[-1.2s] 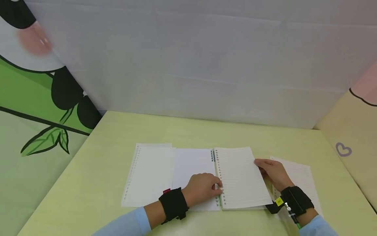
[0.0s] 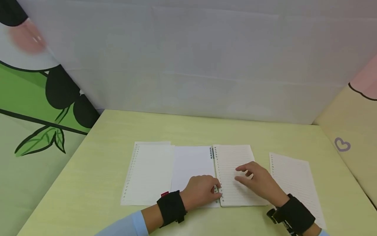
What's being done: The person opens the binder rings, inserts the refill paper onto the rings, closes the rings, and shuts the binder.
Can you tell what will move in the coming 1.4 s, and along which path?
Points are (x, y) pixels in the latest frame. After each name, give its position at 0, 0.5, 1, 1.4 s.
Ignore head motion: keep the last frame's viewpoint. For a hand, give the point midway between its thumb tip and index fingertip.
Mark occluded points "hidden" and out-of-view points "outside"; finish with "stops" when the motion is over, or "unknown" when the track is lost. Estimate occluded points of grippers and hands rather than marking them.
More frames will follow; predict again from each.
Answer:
left hand: (215, 192) (216, 192) (215, 190) (226, 182)
right hand: (231, 174) (219, 195) (222, 195) (272, 182)

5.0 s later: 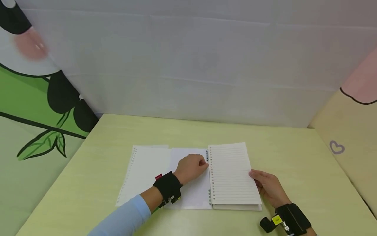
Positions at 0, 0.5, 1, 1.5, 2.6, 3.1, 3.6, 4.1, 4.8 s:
lined refill sheet: (232, 173) (232, 174) (233, 175) (234, 171) (233, 179) stops
left hand: (201, 166) (203, 154) (206, 154) (207, 151) (206, 157) (206, 160) (208, 190) (207, 195) (207, 195)
right hand: (244, 170) (244, 171) (244, 171) (245, 168) (244, 174) (244, 176) stops

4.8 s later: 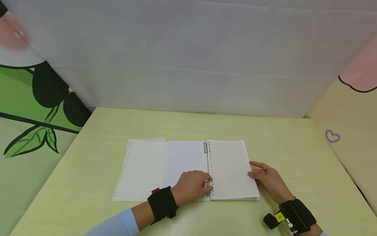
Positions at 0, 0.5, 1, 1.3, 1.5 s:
right hand: (244, 166) (232, 169) (210, 189) stops

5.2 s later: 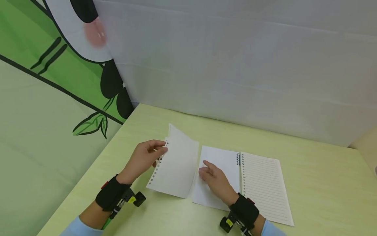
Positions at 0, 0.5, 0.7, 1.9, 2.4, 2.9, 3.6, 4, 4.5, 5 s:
white refill sheet: hidden (182, 164) (190, 165) (231, 169) (247, 173) (257, 177) (264, 180) (264, 185) stops

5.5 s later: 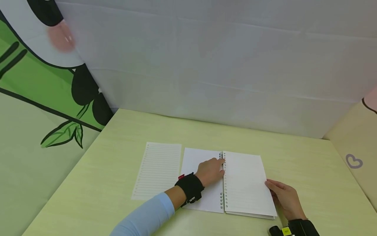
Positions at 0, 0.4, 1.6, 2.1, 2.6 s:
left hand: (218, 165) (218, 166) (219, 199) stops
right hand: (259, 180) (260, 180) (229, 195) (222, 203) (222, 203)

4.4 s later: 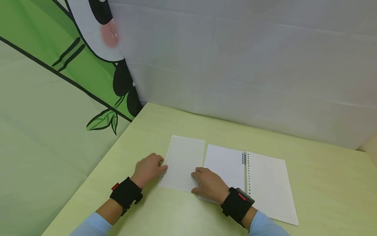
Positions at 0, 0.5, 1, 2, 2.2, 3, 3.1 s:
lined refill sheet: (183, 163) (180, 165) (181, 163) (191, 169) (201, 171) (220, 182) (224, 180)
left hand: (160, 166) (159, 165) (156, 166) (174, 156) (180, 168) (194, 168) (196, 168)
right hand: (187, 182) (183, 183) (184, 180) (207, 163) (215, 163) (235, 170) (237, 170)

